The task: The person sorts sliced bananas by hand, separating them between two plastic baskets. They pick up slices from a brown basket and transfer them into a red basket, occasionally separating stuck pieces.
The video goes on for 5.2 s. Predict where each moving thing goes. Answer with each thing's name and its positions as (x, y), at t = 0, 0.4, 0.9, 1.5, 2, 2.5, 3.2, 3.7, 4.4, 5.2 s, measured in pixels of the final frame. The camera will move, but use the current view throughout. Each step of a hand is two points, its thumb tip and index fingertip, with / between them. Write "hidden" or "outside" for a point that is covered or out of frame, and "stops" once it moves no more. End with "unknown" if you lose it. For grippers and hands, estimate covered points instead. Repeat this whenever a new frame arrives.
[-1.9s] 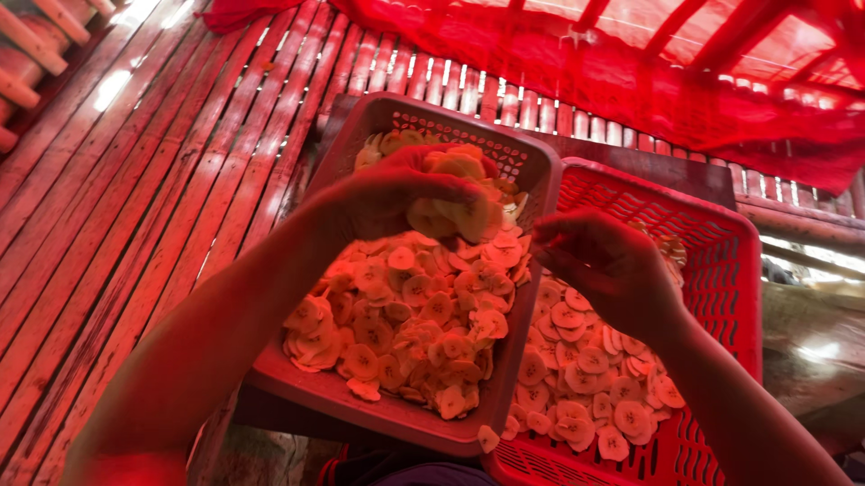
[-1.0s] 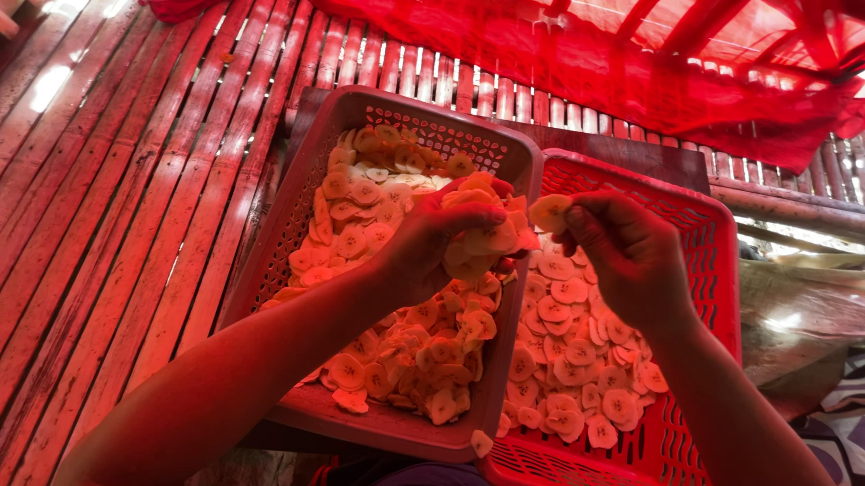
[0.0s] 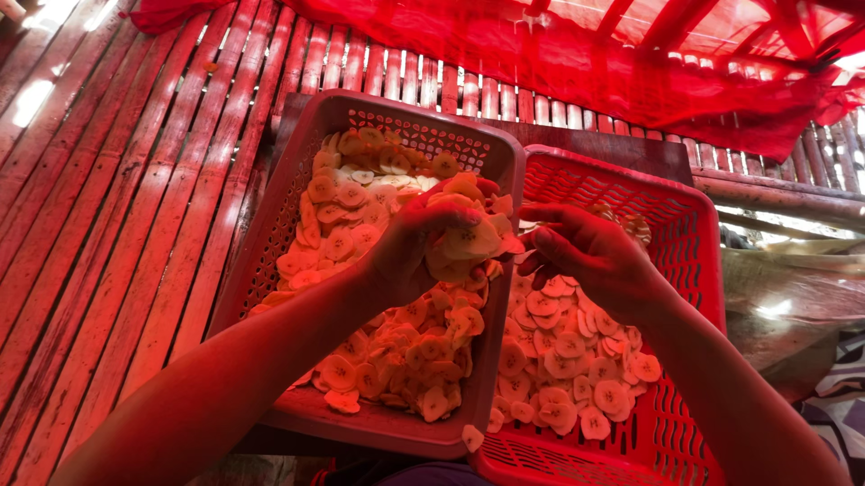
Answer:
handful of banana slices: (469, 229) (455, 216) (466, 233) (477, 238) (463, 223) (477, 241) (476, 241) (475, 249) (474, 251) (485, 251)
wide banana slice: hidden hidden hidden hidden (490, 226) (505, 253) (494, 255) (496, 259) (526, 264) hidden
oval banana slice: hidden hidden hidden hidden hidden hidden hidden hidden (465, 255) (530, 261)
left hand: (469, 215)/(491, 193) (459, 205)/(472, 172) (456, 176)/(484, 189) (481, 246)/(496, 205) (461, 227)/(477, 181) (479, 237)/(505, 208) (478, 251)/(499, 207) (481, 220)/(503, 212) (465, 198)/(498, 217) (499, 298)/(510, 238)
right hand: (545, 238)/(522, 217) (554, 233)/(545, 215) (502, 268)/(500, 249) (533, 229)/(518, 225) (548, 318)/(548, 318) (514, 285)/(522, 243) (556, 381)/(546, 372) (532, 323)/(527, 296) (562, 272)/(552, 257) (557, 258)/(541, 254)

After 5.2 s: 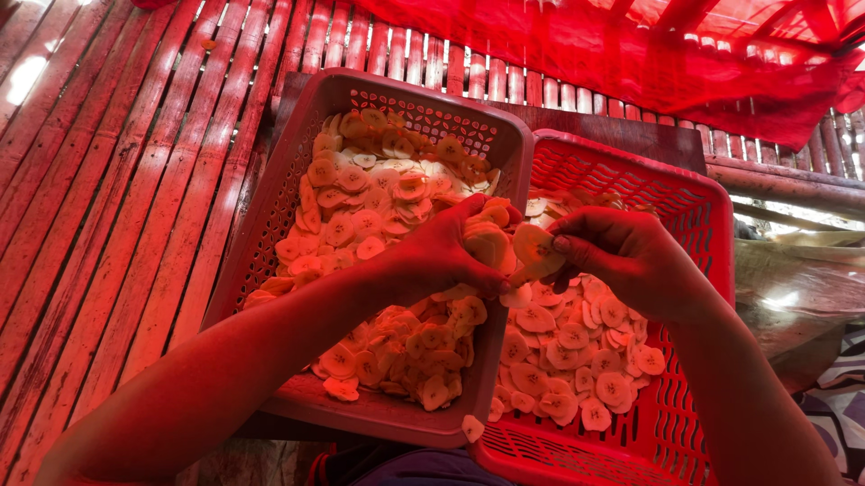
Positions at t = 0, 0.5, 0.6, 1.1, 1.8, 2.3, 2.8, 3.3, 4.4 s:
oval banana slice: (535, 248) (556, 362) (534, 380) (534, 380) hidden hidden hidden hidden hidden
oval banana slice: hidden (510, 266) (518, 267) (545, 303) (548, 378) stops
large oval banana slice: hidden hidden hidden hidden (487, 252) (492, 244) (600, 308) (644, 390) (644, 390)
left hand: (503, 286)/(515, 224) (495, 256)/(504, 198) (501, 262)/(508, 203) (498, 208)/(505, 203) (455, 168)/(514, 199) (467, 181)/(517, 202) (470, 198)/(508, 193) (475, 208)/(520, 220) (480, 236)/(516, 197)
right hand: (564, 246)/(547, 242) (572, 347)/(571, 346) (571, 328)/(542, 328) (573, 286)/(553, 275) (491, 268)/(513, 232) (492, 267)/(515, 237) (613, 296)/(596, 280) (549, 267)/(503, 234) (606, 367)/(610, 361)

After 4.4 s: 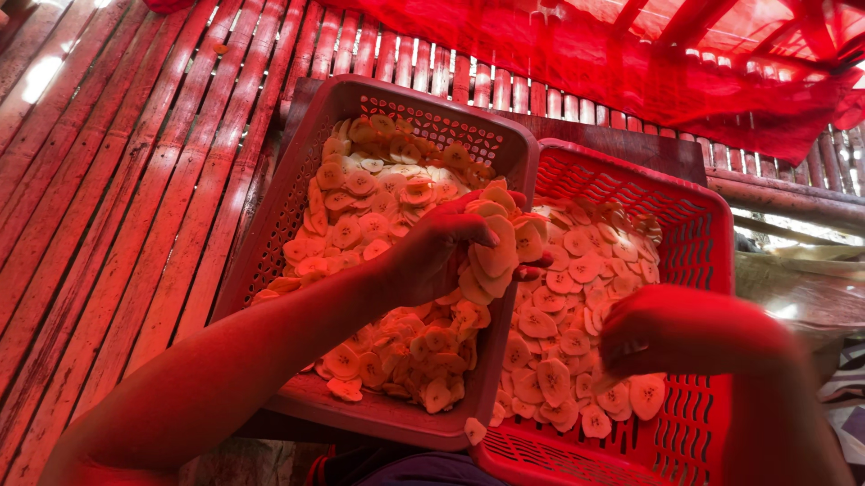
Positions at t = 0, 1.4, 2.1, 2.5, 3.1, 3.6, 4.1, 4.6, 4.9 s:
handful of banana slices: (497, 243) (509, 260) (503, 250) (504, 255) (495, 263) (489, 255) (482, 238) stops
left hand: (489, 240)/(524, 203) (498, 278)/(533, 222) (493, 255)/(531, 206) (502, 238)/(534, 212) (509, 226)/(532, 236) (511, 232)/(527, 246) (494, 197)/(509, 220) (500, 205)/(507, 234) (501, 215)/(519, 231)
right hand: (609, 373)/(613, 367) (627, 313)/(647, 312) (632, 291)/(638, 283) (561, 250)/(542, 215) (550, 243)/(540, 224) (527, 265)/(541, 228) (533, 263)/(520, 240) (512, 267)/(533, 229) (553, 235)/(543, 219)

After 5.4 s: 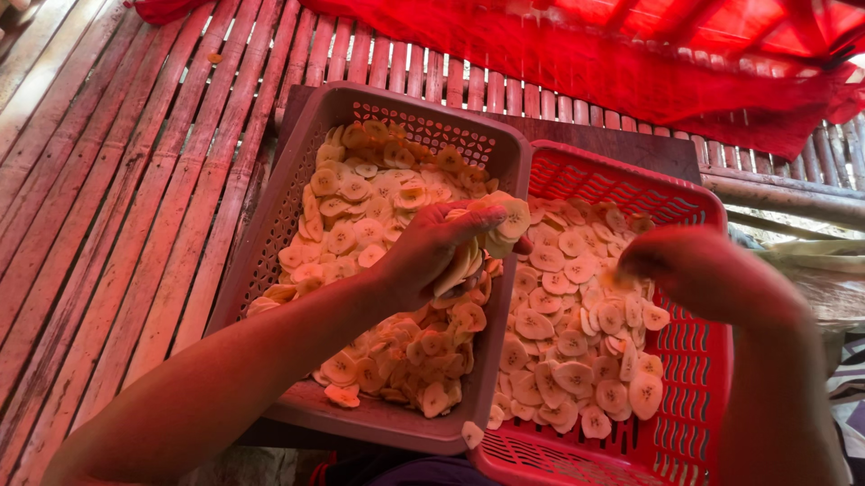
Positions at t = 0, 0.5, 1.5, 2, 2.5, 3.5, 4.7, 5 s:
round banana slice: hidden hidden hidden hidden hidden (517, 236) (553, 245) (537, 322)
left hand: (495, 210)/(517, 227) (484, 209)/(503, 236) (501, 222)/(500, 246) (503, 249)/(505, 258) (495, 232)/(502, 248) (502, 250)/(500, 258) (506, 235)/(515, 244) (507, 224)/(520, 248)
right hand: (628, 271)/(619, 265) (542, 259)/(548, 224) (580, 296)/(555, 289) (531, 281)/(538, 239) (572, 272)/(567, 259) (538, 249)/(531, 236) (583, 246)/(571, 242) (557, 302)/(539, 296)

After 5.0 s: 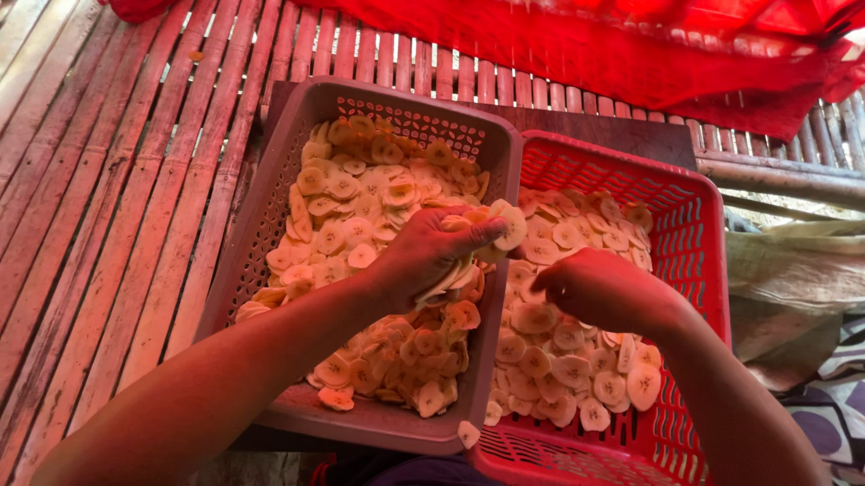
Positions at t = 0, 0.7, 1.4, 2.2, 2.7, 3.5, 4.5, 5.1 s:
handful of banana slices: (468, 246) (469, 255) (476, 260) (468, 253) (463, 257) (456, 254) (461, 259) (461, 263)
round banana slice: hidden hidden (525, 243) (507, 246) (552, 256) hidden hidden hidden
left hand: (496, 220)/(511, 244) (492, 241)/(504, 246) (504, 251)/(516, 250) (499, 241)/(503, 244) (480, 207)/(506, 243) (452, 192)/(504, 233) (458, 189)/(517, 236) (471, 209)/(523, 251)
right hand: (552, 296)/(534, 291) (534, 244)/(523, 234) (581, 240)/(579, 226) (598, 293)/(606, 285) (582, 256)/(574, 241) (480, 253)/(479, 217) (483, 267)/(484, 224) (487, 262)/(486, 218)

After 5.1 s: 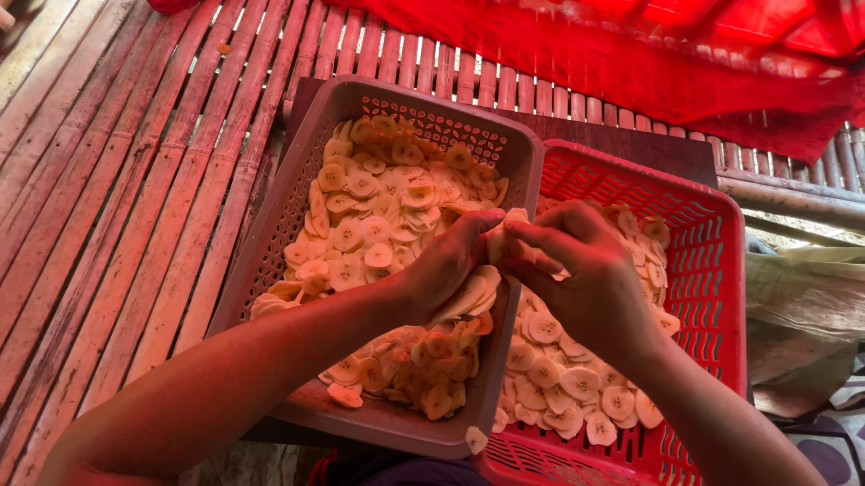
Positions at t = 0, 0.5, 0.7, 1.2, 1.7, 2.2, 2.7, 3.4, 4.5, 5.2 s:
handful of banana slices: (480, 267) (482, 265) (488, 260) (498, 253) (488, 261) (489, 251) (496, 258) (488, 252) (487, 258) (476, 257)
round banana slice: hidden (531, 254) (612, 216) hidden hidden hidden hidden hidden hidden hidden
oval banana slice: hidden hidden hidden hidden hidden (542, 214) (535, 233) (543, 224) hidden hidden
oval banana slice: hidden hidden hidden hidden hidden hidden hidden hidden (530, 231) (572, 225)
left hand: (494, 215)/(543, 260) (503, 215)/(524, 268) (500, 226)/(520, 264) (510, 222)/(536, 234) (500, 227)/(515, 250) (499, 213)/(538, 235) (516, 247)/(535, 238) (506, 225)/(535, 224) (508, 225)/(520, 251) (505, 230)/(520, 233)
right hand: (507, 268)/(510, 224) (535, 265)/(535, 245) (627, 235)/(619, 214) (598, 224)/(593, 201) (527, 253)/(545, 215) (582, 214)/(596, 190) (559, 234)/(550, 219) (569, 230)/(560, 203) (529, 256)/(544, 215) (598, 220)/(584, 216)

